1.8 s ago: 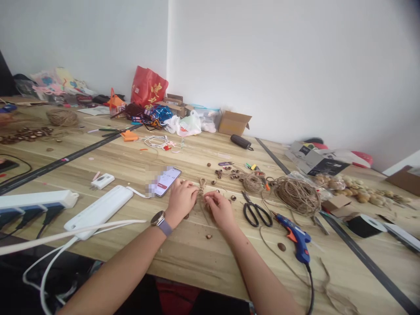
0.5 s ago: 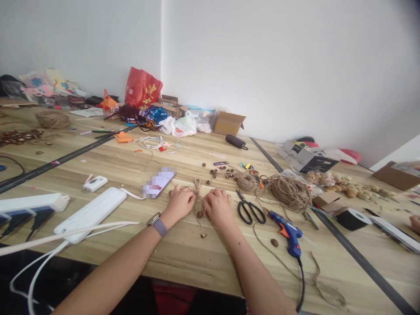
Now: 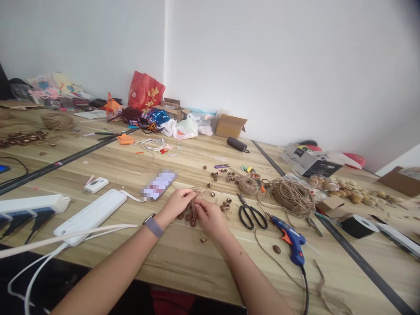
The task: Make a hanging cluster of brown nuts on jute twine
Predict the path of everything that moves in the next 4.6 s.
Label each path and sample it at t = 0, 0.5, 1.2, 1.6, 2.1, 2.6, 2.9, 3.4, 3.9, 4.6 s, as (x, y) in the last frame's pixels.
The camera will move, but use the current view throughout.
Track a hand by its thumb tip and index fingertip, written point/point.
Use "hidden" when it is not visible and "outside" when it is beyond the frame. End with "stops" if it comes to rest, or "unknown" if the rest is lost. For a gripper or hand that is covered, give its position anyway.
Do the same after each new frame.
cluster of brown nuts on jute twine: (192, 211) (196, 210) (198, 207) (195, 210) (195, 210) (196, 210) (196, 210) (200, 206) (208, 209) (207, 208)
right hand: (196, 205)/(189, 206) (196, 197)/(196, 204) (204, 197)/(204, 201) (199, 199)/(203, 198) (200, 199)/(199, 198) (201, 197)/(203, 200) (204, 195)/(204, 198) (205, 195)/(206, 195) (209, 195)/(210, 195) (215, 198)/(215, 197)

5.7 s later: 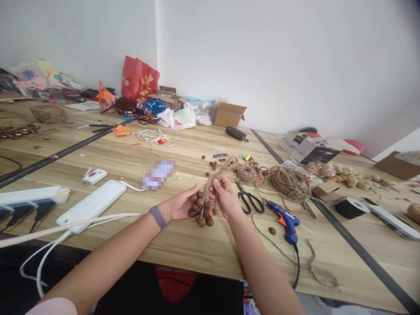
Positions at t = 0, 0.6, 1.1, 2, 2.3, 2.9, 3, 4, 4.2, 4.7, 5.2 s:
cluster of brown nuts on jute twine: (203, 205) (203, 193) (188, 206) (187, 199) (187, 200) (187, 202) (187, 202) (183, 201) (181, 202) (185, 197) (191, 199)
left hand: (200, 182)/(208, 201) (198, 178)/(208, 185) (205, 185)/(203, 194) (196, 178)/(196, 182) (197, 179)/(197, 184) (200, 183)/(199, 187) (200, 183)/(199, 187) (196, 177)/(192, 184) (196, 180)/(189, 187) (195, 176)/(192, 183) (193, 181)/(193, 182)
right hand: (211, 178)/(214, 182) (212, 181)/(212, 179) (205, 177)/(202, 179) (202, 185)/(206, 183) (205, 180)/(205, 183) (205, 181)/(205, 185) (204, 181)/(205, 184) (193, 191)/(197, 191) (190, 195)/(196, 195) (195, 191)/(198, 190) (200, 188)/(199, 185)

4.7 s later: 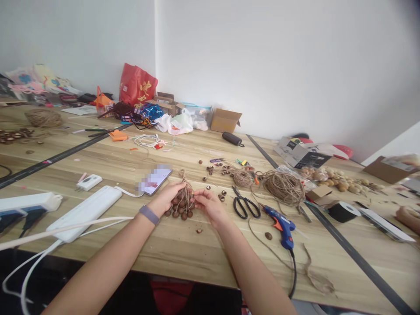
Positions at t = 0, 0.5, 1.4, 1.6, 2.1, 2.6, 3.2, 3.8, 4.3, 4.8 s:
cluster of brown nuts on jute twine: (182, 202) (188, 204) (186, 208) stops
black scissors: (243, 204) (243, 204) (243, 204) (243, 204) (243, 204) (240, 203) (240, 193) (205, 201) stops
single brown nut shell: (208, 187) (208, 187) (208, 187) (206, 189) (198, 196) (195, 189) (193, 185) (195, 192) (197, 193) (197, 196)
left hand: (191, 182)/(189, 188) (190, 186)/(190, 187) (197, 192)/(199, 193) (198, 191)/(199, 191) (201, 193)/(195, 200) (194, 192)/(194, 186) (191, 187)/(192, 181) (196, 191)/(195, 189) (198, 192)/(197, 187) (198, 196)/(197, 190)
right hand: (192, 197)/(194, 195) (197, 194)/(196, 190) (209, 191)/(204, 188) (208, 193)/(203, 188) (197, 202)/(194, 189) (244, 207)/(245, 203) (230, 189)/(229, 185) (196, 202)/(200, 192) stops

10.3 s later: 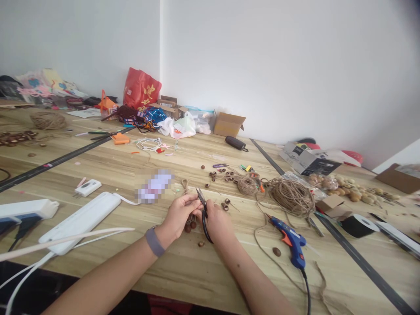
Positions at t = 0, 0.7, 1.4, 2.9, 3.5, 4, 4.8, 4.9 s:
right hand: (194, 209)/(205, 210) (194, 211)/(204, 203) (193, 211)/(204, 200) (196, 209)/(204, 211) (195, 211)/(205, 204) (194, 210)/(204, 202) (196, 208)/(205, 209) (197, 208)/(205, 209)

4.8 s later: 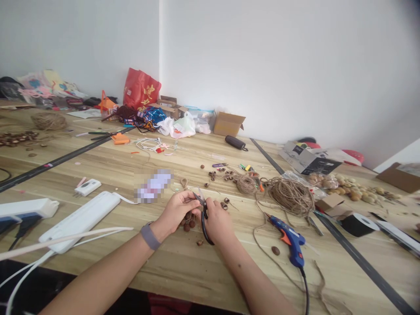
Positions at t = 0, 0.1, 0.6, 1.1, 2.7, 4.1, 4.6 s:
black scissors: (203, 214) (204, 213) (204, 213) (204, 214) (204, 213) (215, 204) (215, 205)
right hand: (195, 208)/(204, 208) (196, 207)/(204, 208) (193, 210)/(204, 206) (195, 208)/(204, 208) (195, 208)/(204, 206) (201, 199)/(204, 203) (208, 202)/(207, 203)

